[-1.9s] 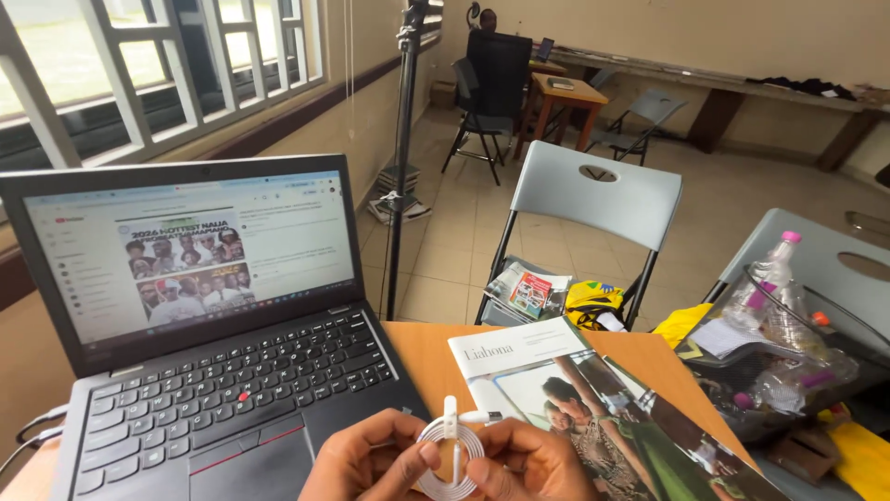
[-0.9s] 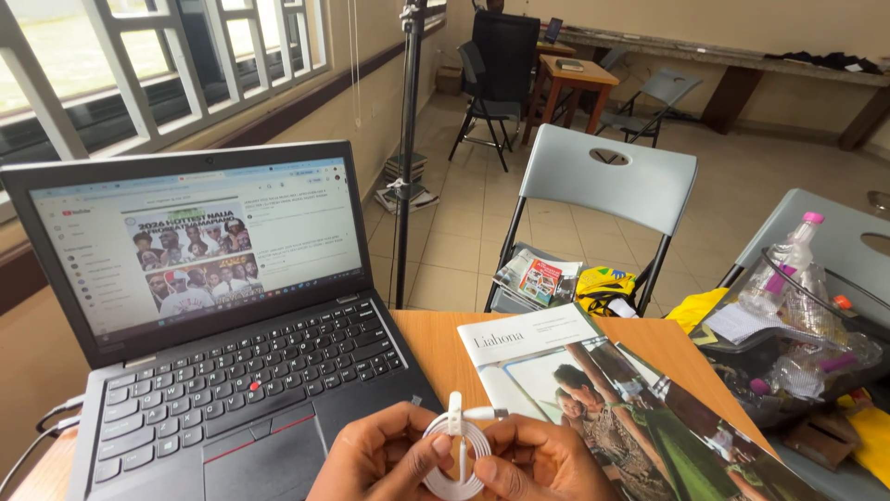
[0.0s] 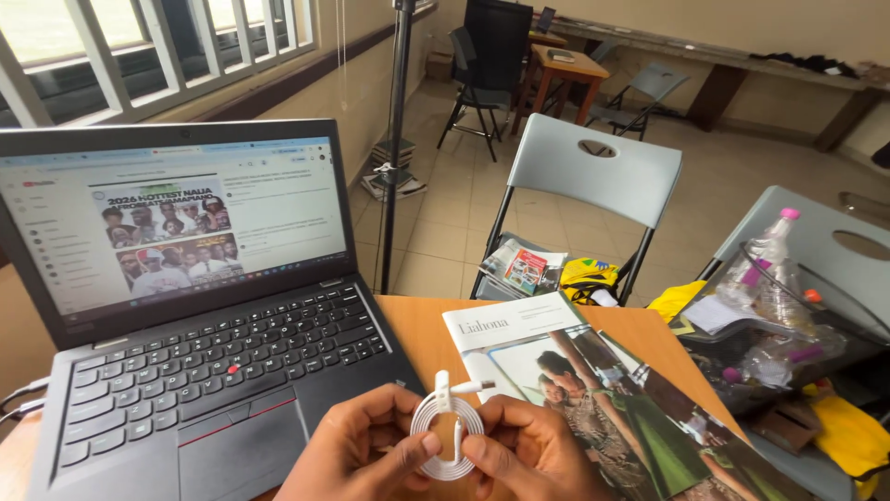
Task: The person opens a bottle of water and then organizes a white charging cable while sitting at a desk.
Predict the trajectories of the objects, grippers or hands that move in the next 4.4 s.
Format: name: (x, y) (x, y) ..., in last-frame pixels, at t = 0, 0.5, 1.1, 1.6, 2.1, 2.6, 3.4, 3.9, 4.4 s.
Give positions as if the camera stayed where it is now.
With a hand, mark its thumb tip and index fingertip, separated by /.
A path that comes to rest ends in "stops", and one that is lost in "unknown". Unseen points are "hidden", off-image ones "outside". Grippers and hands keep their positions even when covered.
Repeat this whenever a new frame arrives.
coiled white charging cable: (446, 434) (451, 441) (450, 444) (446, 441) (436, 445) (446, 445) (443, 446) (414, 428) (442, 462)
left hand: (435, 438)/(437, 425) (439, 457)/(440, 442) (440, 455)/(444, 435) (437, 450)/(441, 432) (429, 450)/(424, 438) (433, 437)/(429, 440) (427, 442)/(420, 436) (395, 413)/(404, 407) (439, 448)/(432, 446)
right hand: (471, 448)/(465, 438) (463, 450)/(455, 437) (463, 452)/(450, 434) (471, 436)/(459, 411) (461, 443)/(454, 416) (468, 446)/(464, 425) (471, 443)/(458, 418) (477, 426)/(475, 379) (470, 449)/(465, 429)

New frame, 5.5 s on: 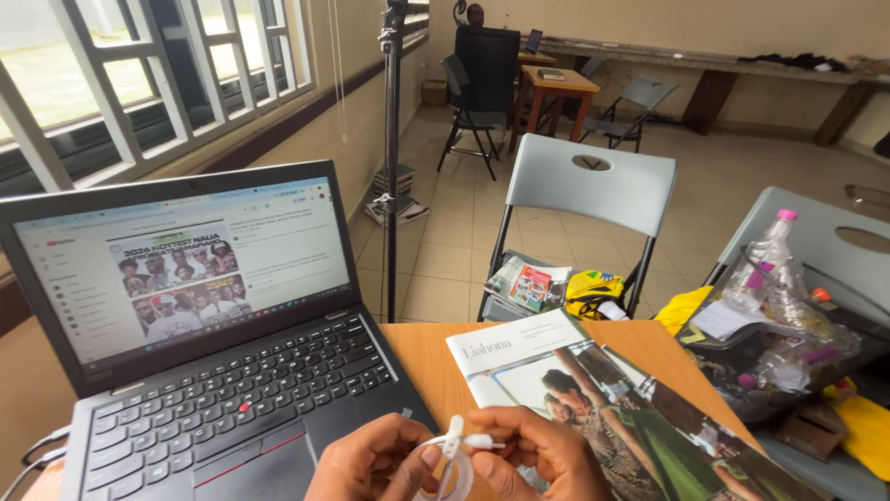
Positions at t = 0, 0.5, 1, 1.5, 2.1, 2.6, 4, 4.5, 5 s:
coiled white charging cable: (445, 466) (449, 490) (443, 489) (459, 474) (450, 462) (430, 437) stops
left hand: (436, 448)/(436, 447) (451, 475)/(444, 450) (452, 480)/(444, 457) (442, 468)/(453, 451) (436, 458)/(438, 444) (417, 434)/(418, 419) (422, 425)/(422, 416) stops
right hand: (481, 461)/(469, 419) (484, 475)/(477, 462) (475, 483)/(470, 464) (478, 473)/(479, 456) (481, 466)/(477, 426) (497, 447)/(496, 415) (543, 405)/(521, 353) (534, 431)/(515, 363) (513, 449)/(490, 405)

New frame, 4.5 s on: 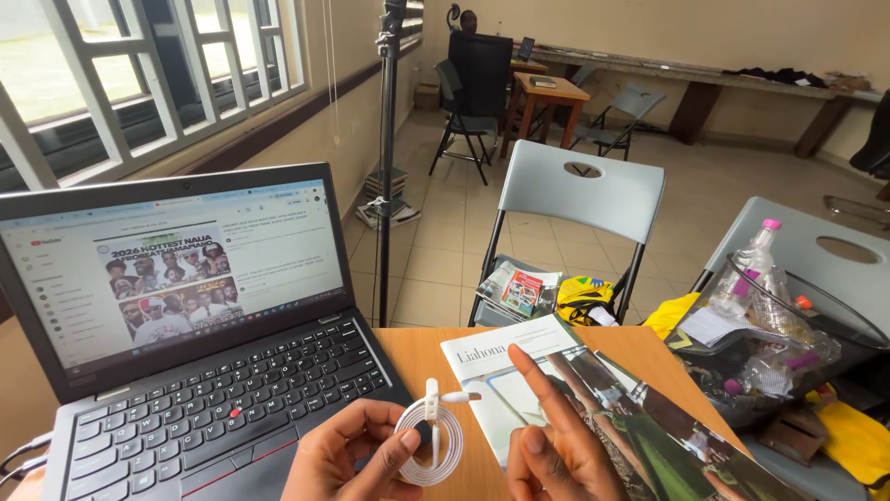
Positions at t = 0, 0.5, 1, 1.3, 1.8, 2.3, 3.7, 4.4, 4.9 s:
coiled white charging cable: (430, 440) (428, 441) (425, 443) (431, 447) (377, 382) (377, 381) (307, 342) (307, 344) (405, 396)
left hand: (418, 430)/(417, 418) (417, 426)/(415, 418) (415, 430)/(410, 422) (416, 438)/(415, 426) (355, 382)/(362, 374) (358, 382)/(366, 381) (284, 354)/(325, 356) (313, 366)/(331, 332) (423, 443)/(432, 430)
right hand: (531, 433)/(512, 364) (509, 451)/(486, 406) (518, 478)/(478, 486) (568, 411)/(500, 368) (528, 419)/(482, 395) (516, 429)/(476, 403) (508, 441)/(475, 413) (505, 450)/(475, 415) (500, 454)/(478, 404)

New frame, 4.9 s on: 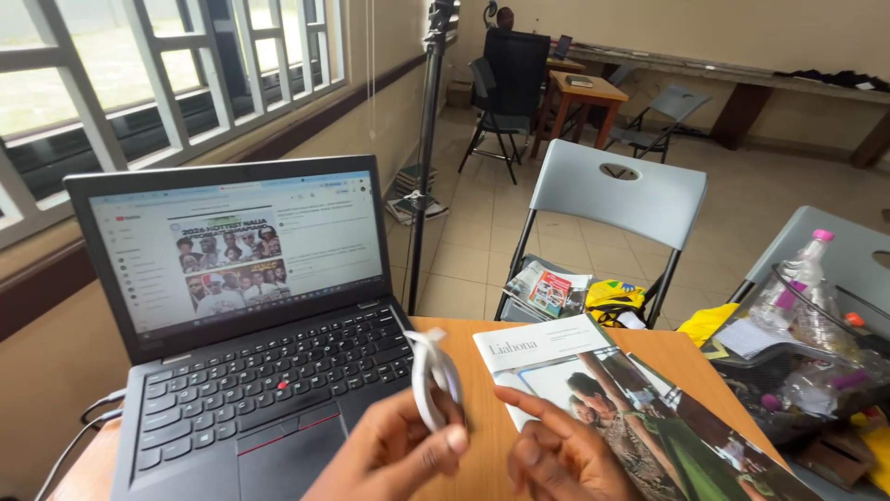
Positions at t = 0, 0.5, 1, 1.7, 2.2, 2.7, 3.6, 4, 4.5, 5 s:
coiled white charging cable: (435, 381) (473, 444) (470, 434) (477, 438) (463, 443) (470, 441) (477, 448) (478, 447) (485, 459) (480, 459)
left hand: (451, 428)/(459, 417) (460, 473)/(478, 457) (451, 450)/(452, 428) (449, 453)/(458, 438) (446, 459)/(456, 440) (444, 457)/(459, 438) (458, 470)/(467, 443) (462, 463)/(463, 444) (468, 465)/(467, 446) (471, 453)/(474, 450)
right hand: (523, 446)/(502, 397) (503, 453)/(492, 436) (497, 450)/(495, 435) (497, 455)/(498, 416) (493, 459)/(485, 419) (493, 456)/(483, 431) (504, 459)/(488, 433) (508, 454)/(493, 420) (510, 462)/(495, 439) (500, 456)/(492, 439)

